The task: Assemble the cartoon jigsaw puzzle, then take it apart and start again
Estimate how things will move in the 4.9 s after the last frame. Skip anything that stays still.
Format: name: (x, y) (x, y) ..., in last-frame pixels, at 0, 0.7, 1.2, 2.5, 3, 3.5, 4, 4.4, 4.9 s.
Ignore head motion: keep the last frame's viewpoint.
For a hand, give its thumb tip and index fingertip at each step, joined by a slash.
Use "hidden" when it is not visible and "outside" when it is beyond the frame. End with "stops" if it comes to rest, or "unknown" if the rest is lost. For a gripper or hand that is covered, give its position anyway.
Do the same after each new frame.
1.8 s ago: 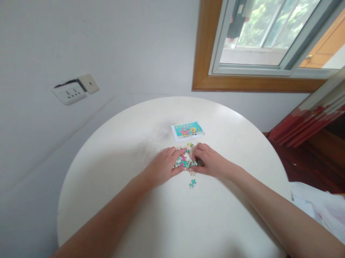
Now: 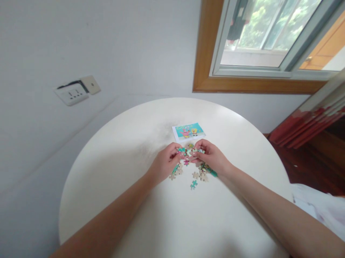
pile of jigsaw pieces: (189, 155) (190, 157) (190, 162) (192, 164) (192, 163) (194, 166) (191, 164) (184, 160) (176, 156)
left hand: (183, 155)/(182, 153) (182, 156)/(184, 154) (178, 151)/(181, 149) (180, 168)/(181, 164) (180, 158)/(184, 154) (188, 162)/(190, 150) (181, 154)/(191, 146) (221, 185)/(219, 166) (206, 162)/(205, 150)
right hand: (191, 154)/(195, 150) (197, 149)/(193, 148) (202, 149)/(194, 144) (207, 171)/(203, 167) (205, 152)/(198, 152) (203, 169)/(198, 166) (197, 152)/(186, 149) (207, 141)/(202, 137) (213, 137)/(211, 133)

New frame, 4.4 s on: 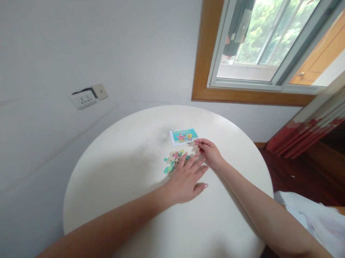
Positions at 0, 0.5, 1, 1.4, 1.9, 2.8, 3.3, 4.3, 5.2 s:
pile of jigsaw pieces: (176, 160) (170, 157) (155, 156) (135, 151) (138, 154) (131, 152) (138, 153) stops
left hand: (208, 185)/(209, 168) (197, 165)/(198, 154) (178, 164)/(184, 156) (156, 153)/(161, 147) (186, 169)/(192, 161) (157, 157)/(159, 148) (175, 195)/(175, 172) (177, 196)/(176, 172) (172, 189)/(173, 166)
right hand: (199, 145)/(195, 142) (205, 142)/(203, 138) (202, 143)/(201, 139) (202, 143)/(201, 140) (202, 143)/(200, 140) (200, 142)/(197, 141) (199, 194)/(197, 169) unknown

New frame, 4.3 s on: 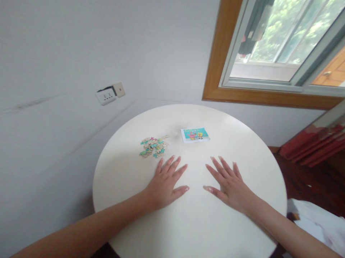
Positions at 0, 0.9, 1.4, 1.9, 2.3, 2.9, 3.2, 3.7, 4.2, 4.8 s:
pile of jigsaw pieces: (153, 147) (153, 147) (159, 148) (150, 148) (180, 178) (186, 167) (186, 167) (188, 168) (191, 168) (191, 171)
left hand: (188, 188)/(187, 167) (183, 181)/(185, 160) (160, 144)/(161, 134) (175, 150)/(176, 139) (198, 174)/(203, 165) (168, 141)/(169, 136) (160, 145)/(157, 138) (187, 174)/(188, 157) (195, 177)/(194, 155) (196, 176)/(194, 155)

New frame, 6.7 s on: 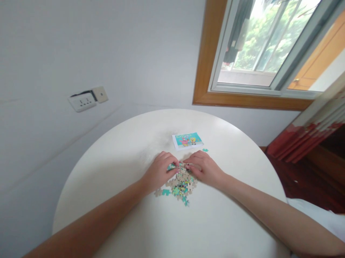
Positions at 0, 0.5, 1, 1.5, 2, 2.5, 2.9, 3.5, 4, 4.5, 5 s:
teal jigsaw piece: hidden hidden hidden hidden hidden hidden (186, 165) (209, 151) hidden hidden hidden
left hand: (180, 168)/(178, 168) (182, 168)/(183, 167) (165, 155)/(168, 152) (170, 166)/(177, 164) (173, 165)/(176, 160) (175, 164)/(176, 163) (182, 165)/(182, 160) (167, 157)/(170, 152) (168, 159)/(171, 159) (167, 165)/(169, 165) (168, 166)/(168, 163)
right hand: (188, 167)/(182, 164) (187, 169)/(184, 168) (204, 154)/(200, 155) (207, 154)/(205, 156) (204, 154)/(200, 153) (190, 162)/(184, 162) (187, 162)/(186, 165) (210, 149)/(210, 151) (207, 151)/(202, 149) (195, 169)/(184, 163) (194, 168)/(182, 160)

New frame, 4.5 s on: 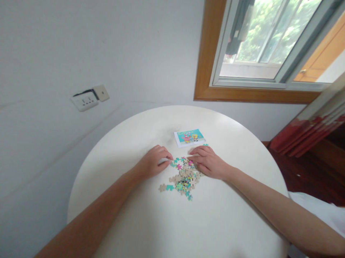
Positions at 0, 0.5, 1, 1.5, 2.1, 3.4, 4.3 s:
left hand: (170, 161)/(172, 161) (171, 162)/(171, 160) (169, 157)/(165, 154) (172, 151)/(173, 152) (164, 154)/(172, 151) (171, 161)/(181, 160) (171, 160)/(180, 159)
right hand: (197, 164)/(186, 159) (196, 163)/(185, 156) (194, 165)/(183, 159) (191, 160)/(183, 150) (192, 159)/(185, 154) (208, 159)/(199, 158) (202, 158)/(202, 159)

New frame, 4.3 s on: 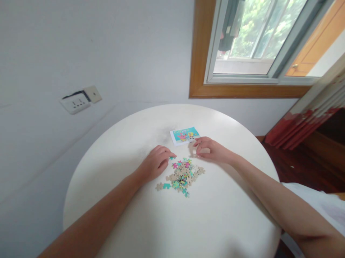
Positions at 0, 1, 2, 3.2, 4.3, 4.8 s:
left hand: (167, 159)/(176, 158) (173, 167)/(184, 164) (174, 167)/(183, 164) (176, 173)/(182, 168) stops
right hand: (198, 155)/(198, 156) (203, 151)/(194, 149) (197, 162)/(187, 162) (192, 164)/(188, 168) (208, 146)/(201, 144) (200, 158)/(195, 159)

